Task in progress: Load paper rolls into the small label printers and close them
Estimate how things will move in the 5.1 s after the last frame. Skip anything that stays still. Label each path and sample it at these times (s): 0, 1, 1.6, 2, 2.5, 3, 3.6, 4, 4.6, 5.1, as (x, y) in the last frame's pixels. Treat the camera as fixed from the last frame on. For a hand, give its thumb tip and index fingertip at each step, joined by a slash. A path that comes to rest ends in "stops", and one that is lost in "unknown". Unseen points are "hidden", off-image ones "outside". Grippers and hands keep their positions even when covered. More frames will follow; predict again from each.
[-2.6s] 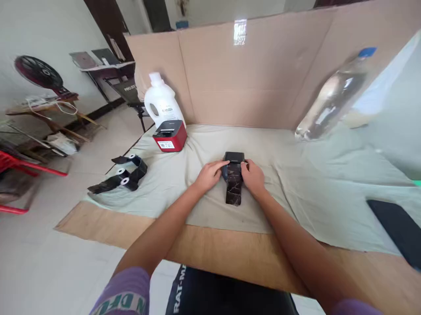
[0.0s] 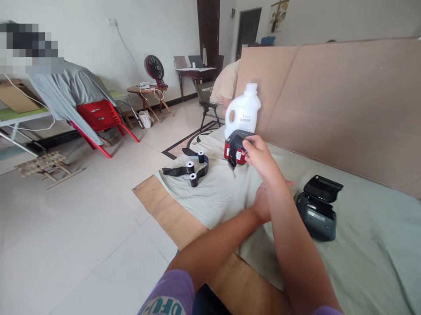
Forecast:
black paper roll: (238, 143) (269, 144) (269, 142) (263, 139) (230, 148) (223, 155) (217, 162) stops
black paper roll: (193, 180) (193, 180) (193, 180) (193, 180) hidden hidden (194, 179) (211, 147) (320, 193) (318, 208)
left hand: (287, 198)/(292, 185) (265, 146)/(268, 139) (264, 137)/(262, 135) (263, 137)/(260, 138) (206, 112)/(207, 123) (184, 117)/(185, 123) (138, 110)/(149, 124) (171, 96)/(179, 109) (332, 214)/(322, 208) (344, 239)/(317, 241)
right hand: (243, 139)/(245, 140) (267, 134)/(271, 143) (269, 144)/(264, 137) (263, 144)/(261, 133) (226, 150)/(227, 147) (208, 151)/(209, 149) (200, 178)/(190, 178) (215, 150)/(216, 145) (332, 195)/(333, 191) (325, 205)/(319, 201)

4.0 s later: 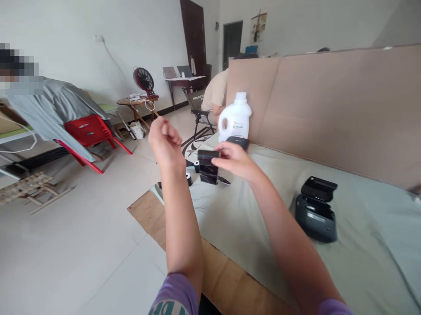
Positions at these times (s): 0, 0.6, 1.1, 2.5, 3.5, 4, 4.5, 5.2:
black label printer: (316, 213) (316, 213) (316, 213) (316, 218) (320, 222) (315, 221) (310, 215) outside
black paper roll: (209, 158) (323, 196) (323, 211) (321, 228) (316, 230) (316, 233) (318, 231) outside
left hand: (165, 114)/(173, 125) (333, 216)/(323, 211) (348, 241)/(322, 245) (325, 240)/(314, 242) (315, 221)/(309, 231) (305, 216)/(305, 207) (304, 234)/(298, 200) outside
right hand: (213, 163)/(213, 157) (331, 197)/(331, 192) (325, 206)/(318, 202) (324, 210)/(319, 204) (317, 210)/(313, 198) (317, 210)/(315, 196) (324, 200)/(314, 203) outside

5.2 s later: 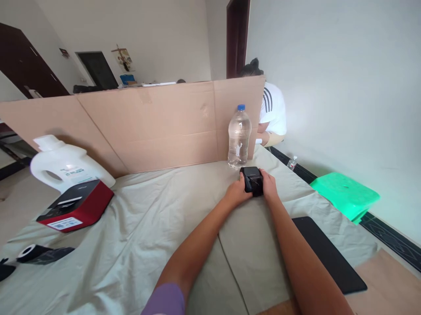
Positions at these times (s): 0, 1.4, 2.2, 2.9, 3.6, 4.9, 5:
red and black label printer: (77, 206) (83, 201) (165, 211) (165, 215) (166, 215) (162, 217) (163, 216)
left hand: (253, 193)/(241, 172) (58, 202)/(61, 209) (145, 242)/(141, 212) (144, 245)/(138, 216) (147, 247)/(144, 222) (136, 229)/(125, 234) (137, 229)/(127, 235)
right hand: (261, 169)/(255, 172) (64, 215)/(105, 182) (152, 237)/(177, 199) (155, 238)/(177, 202) (155, 240)/(173, 208) stops

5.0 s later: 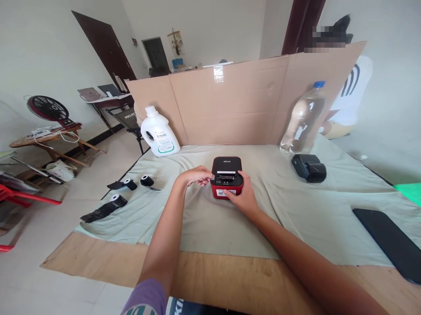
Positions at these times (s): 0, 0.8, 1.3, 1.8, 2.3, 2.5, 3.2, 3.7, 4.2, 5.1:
black paper roll: (147, 181) (147, 181) (147, 181) (147, 181) (147, 181) (147, 181) (147, 181) (147, 181) (147, 181) (180, 166)
black paper roll: hidden hidden (227, 167) (227, 167) (227, 167) (229, 169) (125, 198) (122, 201) (129, 202) (129, 202)
left hand: (215, 179)/(208, 181) (217, 179)/(206, 183) (217, 179)/(206, 184) (214, 167)/(215, 165) (225, 171)/(226, 170) (227, 176)/(231, 175) (132, 197)/(125, 193) (126, 202)/(119, 196) (135, 186)/(137, 177) (176, 156)/(171, 168)
right hand: (226, 190)/(238, 172) (225, 191)/(238, 171) (225, 190)/(241, 167) (225, 190)/(236, 173) (226, 190)/(236, 173) (226, 190)/(236, 173) (227, 190)/(236, 172) (226, 190)/(236, 172) (227, 190)/(236, 172) (229, 178)/(235, 162)

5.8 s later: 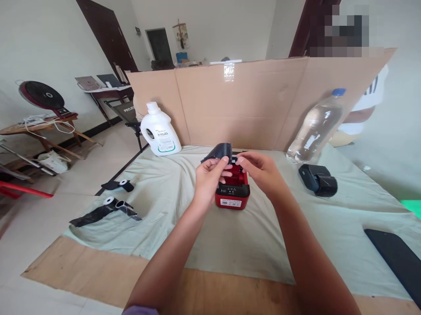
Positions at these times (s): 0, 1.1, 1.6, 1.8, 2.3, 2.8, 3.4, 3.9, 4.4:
black paper roll: (222, 154) (226, 163) (234, 175) (232, 175) (232, 182) (230, 183) (227, 199) stops
left hand: (230, 155)/(224, 163) (235, 171)/(226, 154) (243, 197)/(239, 180) (238, 199)/(235, 186) (232, 198)/(227, 189) (229, 199)/(226, 188) (218, 183)/(213, 180) stops
right hand: (239, 158)/(237, 159) (235, 166)/(231, 157) (238, 174)/(234, 175) (235, 173)/(231, 174) (234, 174)/(232, 175) (244, 155)/(245, 152) (245, 177)/(244, 164) stops

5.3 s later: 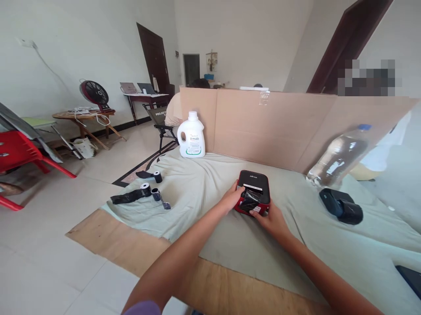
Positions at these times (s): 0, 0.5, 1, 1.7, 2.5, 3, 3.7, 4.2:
black label printer: (341, 206) (341, 206) (341, 206) (339, 206) (259, 194) (258, 198) (256, 199) (255, 199)
red and black label printer: (253, 192) (190, 158) (193, 161) stops
black paper roll: (249, 199) (183, 165) (186, 167) stops
black paper roll: (351, 213) (351, 213) (351, 213) hidden hidden (261, 204) stops
left hand: (245, 186)/(245, 180) (183, 153)/(186, 154) (184, 154)/(185, 155) (265, 239)/(266, 221) (265, 247)/(268, 227) (258, 235)/(253, 240) (253, 191)/(249, 193) (251, 193)/(247, 195)
right hand: (252, 210)/(257, 194) (188, 168)/(197, 155) unknown

